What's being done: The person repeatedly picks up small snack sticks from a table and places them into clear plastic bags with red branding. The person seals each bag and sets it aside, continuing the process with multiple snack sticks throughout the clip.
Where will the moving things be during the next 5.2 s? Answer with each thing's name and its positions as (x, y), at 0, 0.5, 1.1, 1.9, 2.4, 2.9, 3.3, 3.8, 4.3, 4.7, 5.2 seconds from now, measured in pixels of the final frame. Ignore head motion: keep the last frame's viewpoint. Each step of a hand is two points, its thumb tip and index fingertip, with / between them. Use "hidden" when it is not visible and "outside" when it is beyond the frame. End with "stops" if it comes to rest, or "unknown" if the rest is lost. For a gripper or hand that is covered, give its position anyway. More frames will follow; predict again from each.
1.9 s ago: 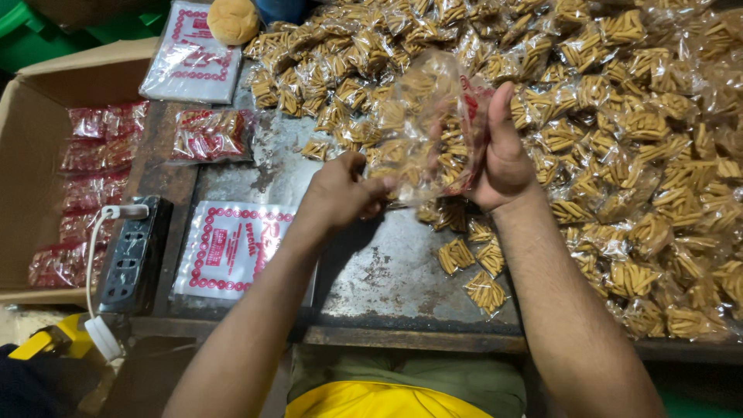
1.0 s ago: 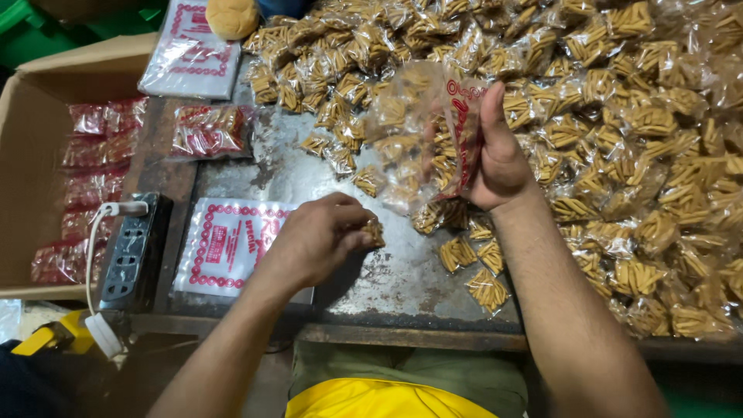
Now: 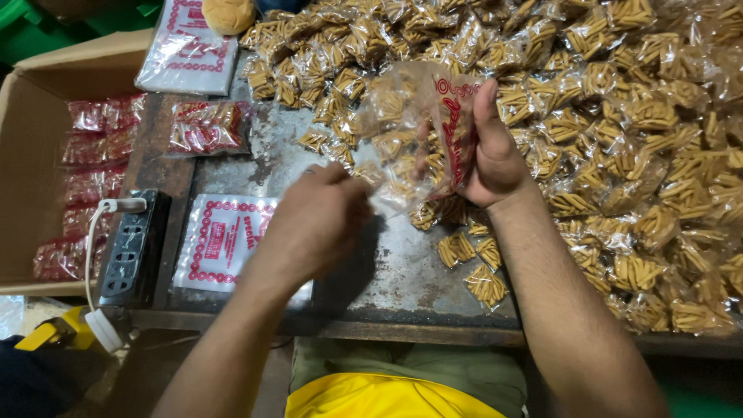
clear plastic bag with red branding: (423, 137) (420, 138) (418, 141) (426, 129) (426, 128) (421, 130) (421, 133) (430, 134) (427, 140) (426, 167) (420, 181)
small bunch of wrapped snack sticks: (368, 224) (368, 231) (365, 230) (366, 203) (401, 221) (389, 215) (408, 220) (399, 235) (332, 176) (414, 200) (416, 196)
left hand: (364, 216)/(373, 199) (367, 248)/(365, 219) (355, 244)/(354, 214) (374, 216)/(378, 202) (419, 244)/(405, 209) (395, 235)/(403, 220) (409, 240)/(407, 201) (390, 248)/(395, 227) (344, 214)/(322, 143) (409, 215)/(419, 174) (398, 234)/(412, 227)
right hand: (490, 94)/(425, 115) (488, 98)/(422, 115) (483, 98)/(419, 117) (493, 92)/(421, 107) (492, 94)/(421, 113) (485, 97)/(422, 126) (484, 96)/(424, 118) (494, 110)/(423, 112) (486, 110)/(423, 127) (452, 135)/(411, 131) (447, 146)/(408, 138)

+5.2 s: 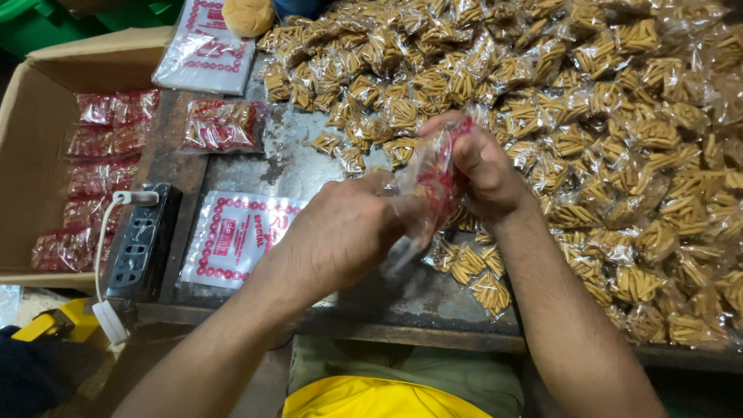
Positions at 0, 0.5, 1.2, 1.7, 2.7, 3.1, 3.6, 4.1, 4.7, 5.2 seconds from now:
clear plastic bag with red branding: (434, 186) (488, 152) (464, 161) (461, 162) (454, 165) stops
small bunch of wrapped snack sticks: hidden (382, 182) (353, 166) (377, 215) (337, 165) (333, 157) (344, 165) (352, 180) (373, 189) (380, 176)
small packet of snack sticks: (326, 143) (326, 143) (326, 143) (326, 143) (333, 161) hidden hidden hidden hidden hidden
small packet of snack sticks: hidden hidden hidden (370, 153) (370, 153) (370, 153) (393, 191) (405, 204) stops
left hand: (410, 237)/(424, 230) (396, 176)/(368, 160) (359, 183)/(353, 166) (385, 233)/(378, 206) (334, 180)/(345, 150) (333, 165)/(340, 138) (341, 173)/(343, 146) (356, 209)/(351, 174) (372, 212)/(373, 183) (398, 201)/(379, 156)
right hand: (464, 152)/(423, 144) (544, 113)/(477, 105) (524, 107)/(452, 96) (517, 118)/(451, 113) (514, 117)/(444, 109) (513, 117)/(446, 105) (511, 116)/(449, 104) (514, 116)/(448, 105) (515, 120)/(452, 108) (518, 115)/(448, 106)

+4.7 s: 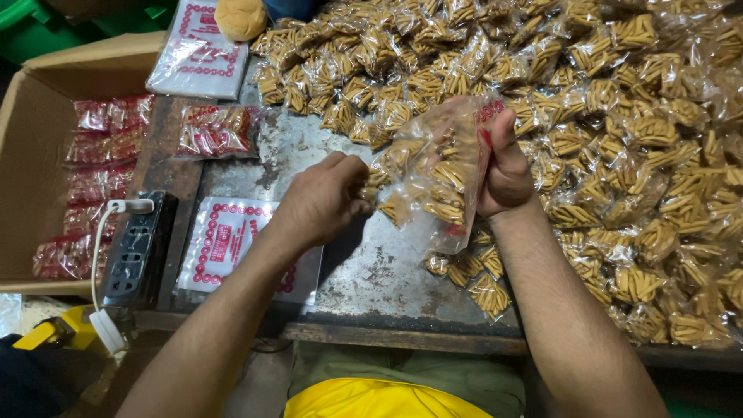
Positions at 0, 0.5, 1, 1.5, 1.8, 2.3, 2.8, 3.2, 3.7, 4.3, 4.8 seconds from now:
clear plastic bag with red branding: (448, 172) (448, 173) (448, 172) (446, 170) (447, 172) (446, 181) (437, 174) (433, 174) (439, 172) (426, 191) (422, 195)
small bunch of wrapped snack sticks: (368, 192) (375, 178) (382, 175) (340, 194) (327, 170) (424, 179) (421, 193) (423, 181) hidden hidden hidden
left hand: (368, 216)/(368, 186) (393, 204)/(374, 158) (400, 208)/(387, 173) (333, 213)/(334, 190) (327, 198)/(331, 169) (418, 197)/(440, 134) (419, 221)/(441, 145) (419, 198)/(426, 174) (430, 208)/(433, 189) (416, 190)/(423, 190) (386, 193)/(413, 184)
right hand: (508, 121)/(446, 110) (511, 116)/(441, 108) (512, 113)/(439, 103) (508, 118)/(443, 107) (507, 124)/(441, 112) (488, 127)/(427, 148) (483, 126)/(428, 136) (478, 125)/(435, 140) (486, 126)/(432, 129) (458, 163)/(419, 136) (451, 175)/(417, 143)

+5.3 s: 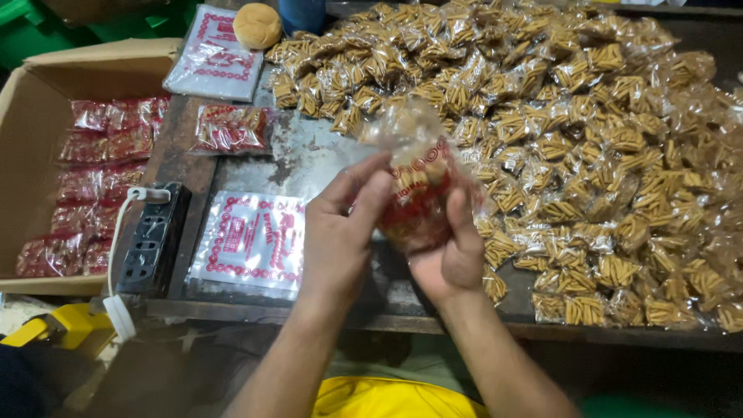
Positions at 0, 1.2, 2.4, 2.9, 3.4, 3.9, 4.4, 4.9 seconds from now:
clear plastic bag with red branding: (416, 183) (424, 269) (420, 291) (257, 141) (219, 85) stops
left hand: (389, 185)/(392, 163) (404, 256)/(404, 267) (371, 253)/(382, 243) (273, 250)/(274, 239) (266, 251)/(272, 240) (264, 252)/(266, 243) (264, 252)/(267, 240) (284, 259)/(280, 239)
right hand: (456, 203)/(428, 168) (427, 262)/(428, 274) (441, 318)/(444, 280) (274, 140)/(277, 134) (229, 73)/(247, 56) (270, 233)/(279, 219) (297, 215)/(304, 210) (311, 204)/(313, 208)

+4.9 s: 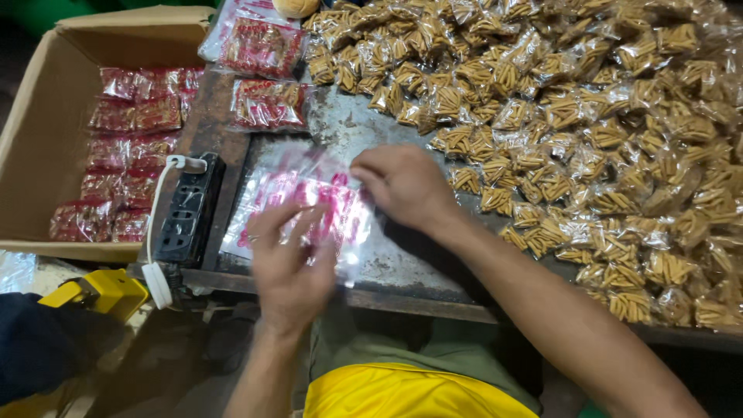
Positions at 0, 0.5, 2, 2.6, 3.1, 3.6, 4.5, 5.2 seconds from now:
clear plastic bag with red branding: (308, 204) (453, 171) (496, 135) (482, 111) (547, 84) (534, 100) (543, 95) (514, 100)
small bunch of wrapped snack sticks: hidden hidden hidden hidden hidden (413, 172) (386, 124) (416, 173)
left hand: (327, 234)/(327, 212) (431, 195)/(453, 183) (463, 170)/(477, 107) (448, 149)/(458, 84) (490, 147)/(472, 91) (427, 164)/(433, 132) (397, 137)/(396, 123) (427, 194)/(416, 163)
right hand: (353, 180)/(354, 184) (496, 161)/(482, 175) (468, 199)/(479, 212) (513, 122)/(506, 119) (615, 81)/(583, 49) (589, 104)/(570, 73) (593, 99)/(573, 65) (572, 115)/(554, 125)

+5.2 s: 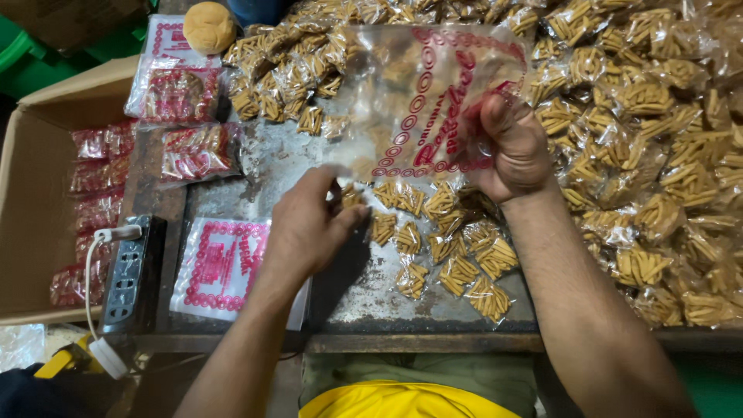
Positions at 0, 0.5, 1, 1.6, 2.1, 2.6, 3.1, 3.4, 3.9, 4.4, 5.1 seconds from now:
clear plastic bag with red branding: (430, 104) (431, 101) (430, 101) (434, 100) (453, 120) (454, 116) (424, 133) (423, 142) (369, 106) (397, 75) (422, 138)
small bunch of wrapped snack sticks: (349, 199) (355, 185) (354, 188) (352, 191) (359, 204) (286, 168) (368, 175) (402, 159) hidden hidden hidden
left hand: (363, 219)/(349, 187) (376, 167)/(368, 161) (385, 190)/(376, 163) (365, 206)/(353, 168) (357, 229)/(362, 202) (305, 190)/(299, 147) (371, 233)/(375, 190) (390, 226)/(406, 197) (368, 171)/(371, 143) (384, 146)/(390, 133) (408, 179)/(401, 140)
right hand: (490, 113)/(476, 126) (488, 113)/(473, 122) (486, 111)/(472, 118) (483, 110)/(442, 64) (497, 116)/(453, 74) (499, 112)/(456, 68) (471, 126)/(411, 95) (463, 126)/(431, 108) (359, 181)/(376, 160) (348, 180)/(349, 179) (446, 117)/(450, 102)

